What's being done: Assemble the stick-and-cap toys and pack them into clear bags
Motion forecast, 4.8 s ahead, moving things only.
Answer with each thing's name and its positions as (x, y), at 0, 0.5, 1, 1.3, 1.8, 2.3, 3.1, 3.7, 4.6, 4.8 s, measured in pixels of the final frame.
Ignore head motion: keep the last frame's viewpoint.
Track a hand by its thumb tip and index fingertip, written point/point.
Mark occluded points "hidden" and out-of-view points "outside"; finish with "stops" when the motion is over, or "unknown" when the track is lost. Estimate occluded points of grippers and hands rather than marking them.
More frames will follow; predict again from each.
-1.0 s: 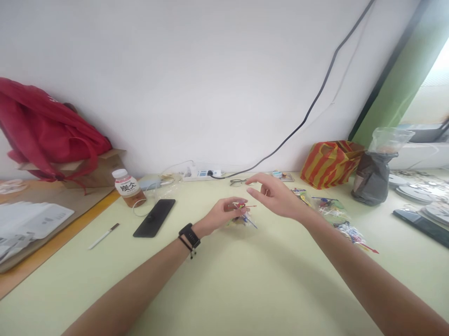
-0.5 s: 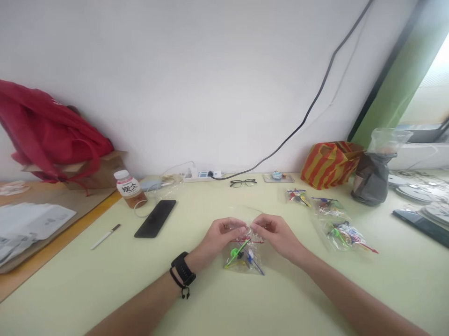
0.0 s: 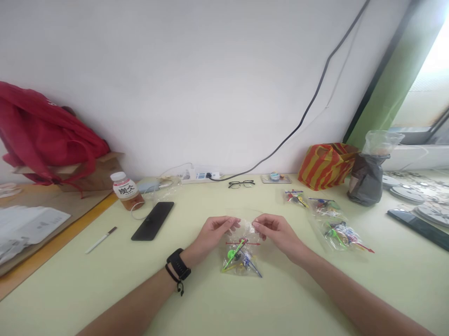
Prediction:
clear plastic toy bag: (241, 253) (245, 251) (243, 248) (243, 247) (243, 256) (246, 269) (243, 265) (243, 262) (243, 257) (244, 254)
left hand: (237, 221)/(241, 223) (232, 222)/(234, 220) (234, 224)/(232, 219) (235, 224)/(232, 217) (239, 226)/(239, 231) (244, 231)/(244, 238) (238, 232)/(238, 238) (238, 230)/(238, 235) (236, 230)/(235, 231) (233, 230)/(232, 227)
right hand: (252, 223)/(254, 230) (259, 223)/(254, 222) (257, 223)/(254, 219) (258, 221)/(255, 219) (255, 225)/(251, 222) (250, 231)/(250, 240) (254, 232)/(258, 235) (253, 229)/(253, 239) (253, 231)/(253, 233) (254, 229)/(254, 230)

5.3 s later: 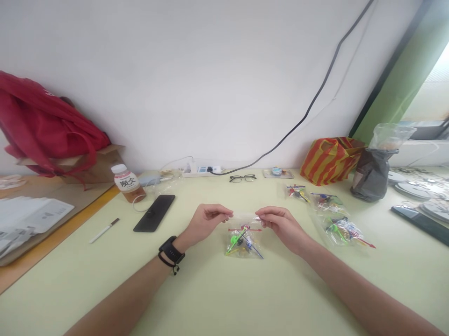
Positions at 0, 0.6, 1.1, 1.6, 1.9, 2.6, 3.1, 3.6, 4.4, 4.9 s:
clear plastic toy bag: (244, 238) (241, 240) (235, 244) (238, 251) (239, 249) (240, 240) (243, 239) (242, 236) (243, 242) (240, 251)
left hand: (231, 215)/(234, 216) (235, 221)/(231, 220) (241, 218)/(243, 218) (245, 227)/(244, 229) (237, 227)/(237, 227) (236, 220)/(233, 221) (235, 221)/(234, 219) (232, 218)/(232, 218) (241, 228)/(246, 218) (242, 231)/(239, 235)
right hand: (260, 216)/(257, 216) (256, 218)/(256, 215) (252, 222)/(252, 220) (247, 226)/(246, 231) (250, 224)/(253, 231) (253, 219)/(254, 222) (255, 217)/(256, 219) (260, 218)/(257, 220) (252, 225)/(254, 234) (250, 230)/(254, 240)

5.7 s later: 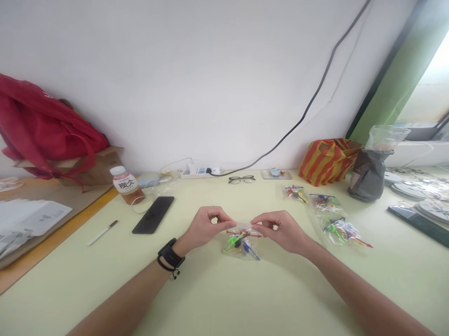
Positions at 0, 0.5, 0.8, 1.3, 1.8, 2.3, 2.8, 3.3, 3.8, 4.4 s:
clear plastic toy bag: (241, 242) (254, 223) (264, 217) (276, 209) stops
left hand: (236, 224)/(230, 226) (233, 222)/(232, 227) (236, 230)/(235, 234) (236, 232)/(236, 235) stops
right hand: (255, 226)/(252, 230) (268, 213)/(266, 217) (260, 229)/(264, 239) (262, 225)/(269, 232) (263, 226)/(271, 233) (263, 228)/(269, 234) (263, 229)/(267, 232) (262, 230)/(263, 231) (260, 268)/(254, 263) (295, 261)/(287, 243)

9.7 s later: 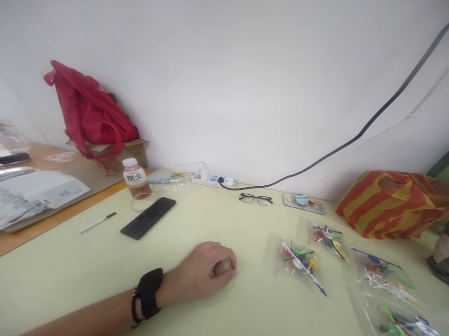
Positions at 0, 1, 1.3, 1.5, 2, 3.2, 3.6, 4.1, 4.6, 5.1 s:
clear plastic toy bag: (295, 261) (295, 261) (295, 261) (288, 258) (260, 274) (243, 274) (243, 268) (245, 271) (238, 259) (255, 215)
left hand: (230, 273)/(232, 274) (223, 279)/(228, 278) (224, 279)/(228, 277) (224, 278)/(228, 278) (232, 291)/(241, 250) (233, 293)/(239, 277) (232, 267)/(235, 261) (233, 288)/(231, 281) (235, 285)/(242, 265) (234, 284)/(240, 265)

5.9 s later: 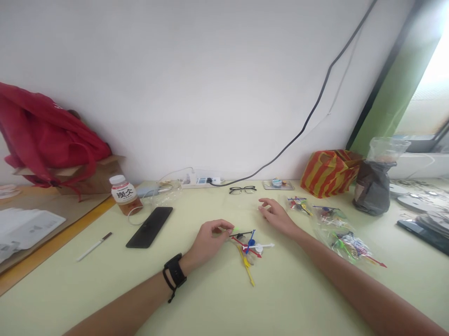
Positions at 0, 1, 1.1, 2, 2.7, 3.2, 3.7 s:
green toy stick: hidden (215, 229) (218, 225) (227, 222) (243, 233) (248, 227) (247, 220)
black stick-and-cap toy: (242, 235) (253, 243) (253, 243) (253, 243) (251, 242) (250, 234) (250, 234)
left hand: (233, 229)/(235, 231) (227, 228)/(222, 213) (227, 228)/(222, 212) (227, 229)/(226, 223) (220, 225)/(222, 220) (223, 228)/(227, 223) (225, 229)/(229, 224)
right hand: (260, 207)/(258, 202) (241, 235)/(240, 229) (232, 229)/(230, 222) (228, 230)/(229, 225) (256, 250)/(260, 243) (255, 244)/(259, 233) (257, 241)/(262, 240)

